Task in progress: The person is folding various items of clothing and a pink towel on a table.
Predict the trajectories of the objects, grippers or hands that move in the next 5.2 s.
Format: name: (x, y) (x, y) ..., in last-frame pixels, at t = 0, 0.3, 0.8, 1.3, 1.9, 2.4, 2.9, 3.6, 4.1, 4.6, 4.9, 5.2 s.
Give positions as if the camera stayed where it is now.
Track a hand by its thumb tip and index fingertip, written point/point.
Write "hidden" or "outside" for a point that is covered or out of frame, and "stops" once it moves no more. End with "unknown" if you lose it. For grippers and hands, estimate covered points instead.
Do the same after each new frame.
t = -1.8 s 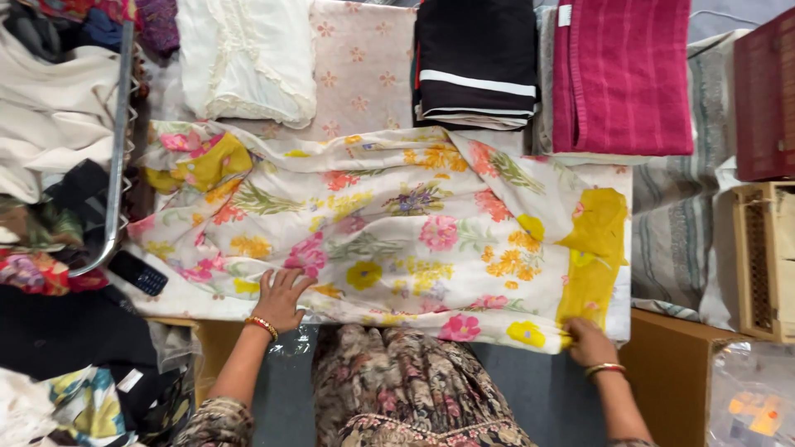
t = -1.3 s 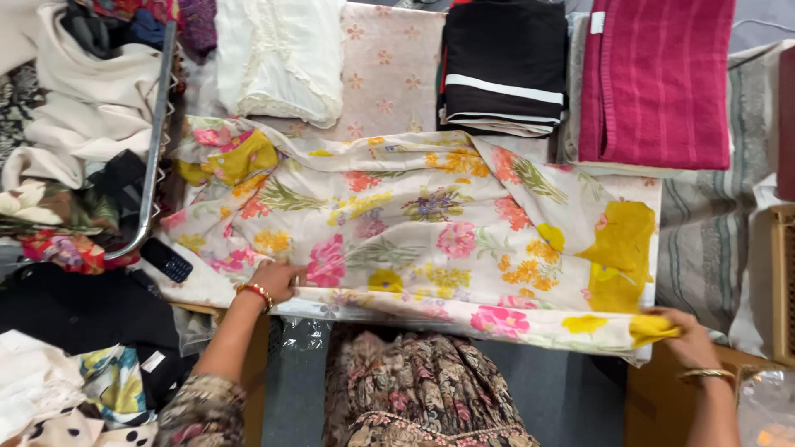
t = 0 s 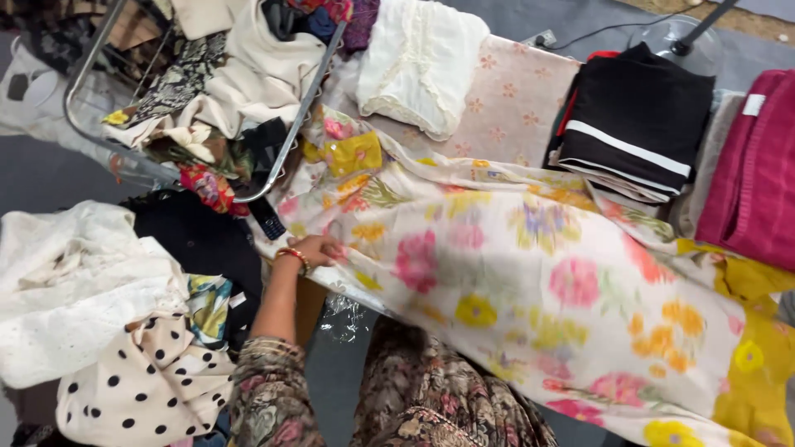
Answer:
white floral garment with yellow trim: (522, 261) (508, 263) (510, 254) (503, 264) (488, 258) (482, 241) (493, 229) (495, 240) (519, 241) (488, 258) stops
left hand: (329, 252)/(335, 243) (327, 218)/(322, 208) (278, 233)/(249, 233) (326, 254)/(334, 247) (314, 239)/(323, 231) (388, 246)/(402, 223) (381, 236)/(409, 226) (442, 171)/(442, 152) (418, 167)/(423, 164) (392, 244)/(402, 246) (406, 233)/(402, 223) (391, 234)/(394, 226)

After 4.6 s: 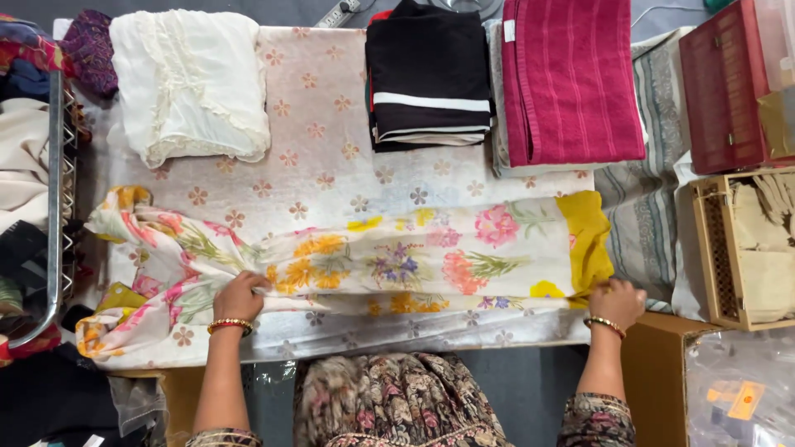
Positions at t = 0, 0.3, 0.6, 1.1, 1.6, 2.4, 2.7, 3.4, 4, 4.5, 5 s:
left hand: (257, 291)/(269, 287) (267, 273)/(257, 265) (253, 279)/(251, 271) (246, 271)/(245, 259) (247, 258)/(242, 248) (248, 255)/(241, 244) (241, 257)/(234, 247) (259, 273)/(264, 265) (383, 301)/(389, 291) (419, 308)/(427, 299) (438, 292)/(444, 279)
right hand: (598, 289)/(598, 286) (580, 265)/(619, 262) (611, 272)/(622, 277) (659, 247)/(666, 243) (650, 236)/(658, 238) (617, 233)/(624, 232) (683, 257)/(691, 259) (623, 274)/(629, 268) (577, 276)/(616, 262) (574, 276)/(591, 274) (495, 282)/(504, 269)

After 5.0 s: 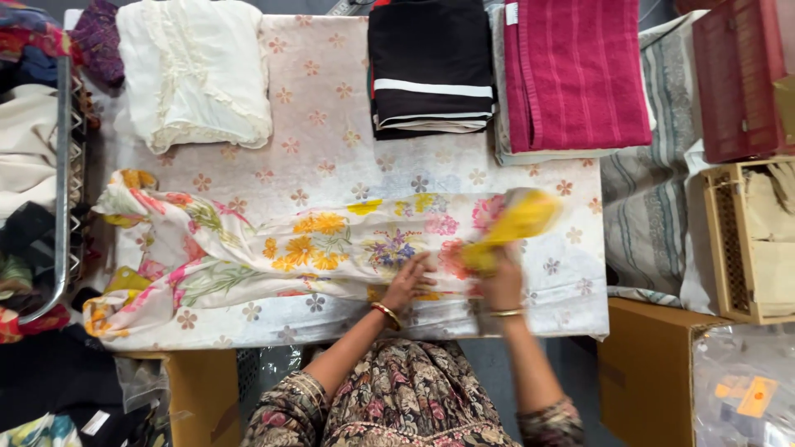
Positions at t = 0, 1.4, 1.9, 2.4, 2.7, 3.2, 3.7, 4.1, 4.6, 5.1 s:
white floral garment with yellow trim: (348, 251) (409, 229) (397, 225) (404, 226) (402, 227) (397, 217) (366, 216) (389, 223) (401, 221) (399, 223)
left hand: (429, 272)/(436, 260) (272, 283)/(250, 263) (251, 281)/(244, 268) (228, 295)/(228, 276) (250, 231)/(241, 229) (210, 220)/(162, 237) (175, 216)/(166, 227) (298, 275)/(299, 259) (236, 233)/(223, 216) (251, 245)/(258, 229)
right hand: (487, 263)/(495, 250) (519, 238)/(529, 230) (422, 276)/(422, 271) (429, 282)/(424, 278) (426, 208)/(424, 206) (417, 170)/(422, 173) (385, 198)/(389, 179) (320, 263)/(316, 237) (358, 256)/(358, 247) (353, 265)/(335, 249)

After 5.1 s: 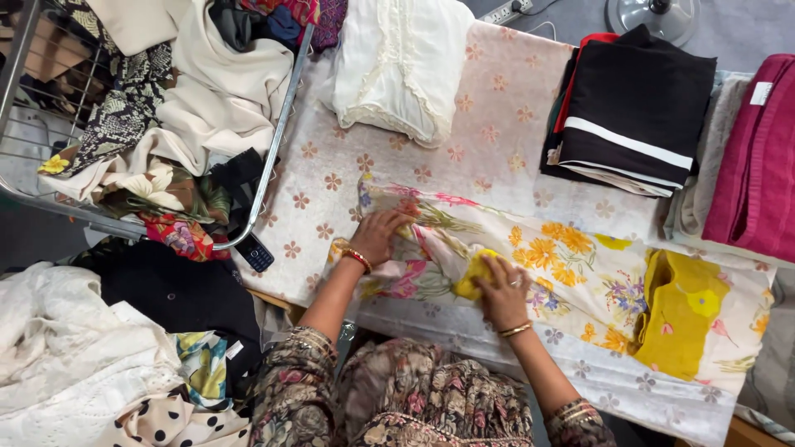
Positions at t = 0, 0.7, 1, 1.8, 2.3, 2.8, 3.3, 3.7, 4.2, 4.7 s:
left hand: (391, 233)/(405, 220) (391, 235)/(402, 215) (389, 234)/(401, 216) (385, 232)/(399, 215) (384, 229)/(399, 215) (393, 218)/(397, 203) (443, 225)/(448, 207) (386, 200)/(389, 176) (377, 247)/(374, 229) (340, 269)/(325, 261)
right hand: (485, 291)/(478, 271) (500, 266)/(529, 230) (518, 269)/(519, 256) (544, 192)/(550, 181) (513, 277)/(508, 262) (553, 245)/(563, 256) (518, 242)/(529, 224) (506, 250)/(520, 222) (508, 256)/(521, 232) (450, 312)/(446, 293)

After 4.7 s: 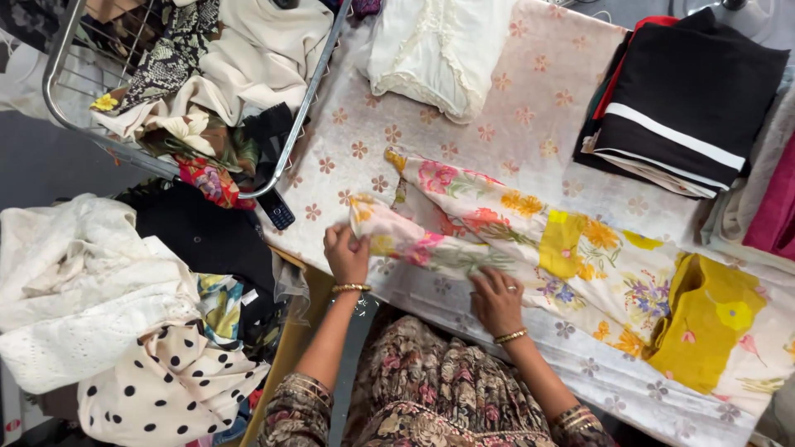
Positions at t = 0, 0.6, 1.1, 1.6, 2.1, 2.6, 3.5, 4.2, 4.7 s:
left hand: (371, 241)/(357, 231) (374, 213)/(370, 203) (364, 220)/(346, 201) (391, 284)/(391, 288) (393, 252)/(369, 223) (390, 231)/(386, 221) stops
right hand: (476, 294)/(474, 276) (518, 286)/(525, 278) (543, 297)/(561, 282) (451, 248)/(445, 235) (423, 219)/(397, 210) (507, 221)/(499, 222) (551, 242)/(566, 242) (542, 260)/(557, 260) (523, 272)/(553, 259)

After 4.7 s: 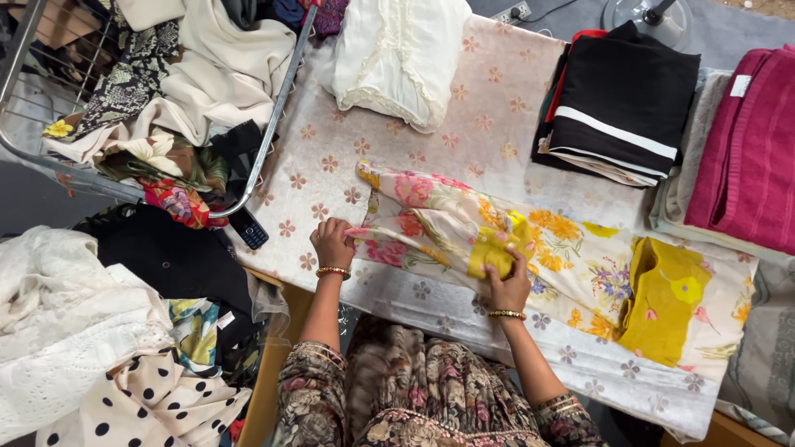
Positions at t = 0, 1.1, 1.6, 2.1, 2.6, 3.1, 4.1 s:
left hand: (353, 236)/(350, 229) (355, 233)/(356, 227) (356, 234)/(352, 228) (373, 232)/(379, 220) (437, 241)/(434, 212) (445, 233)/(442, 197) (465, 240)/(464, 203)
right hand: (488, 265)/(514, 250) (506, 254)/(519, 239) (532, 248)/(539, 247) (539, 237)/(552, 230) (536, 235)/(549, 237) (552, 242)/(563, 236) (539, 247)/(553, 241)

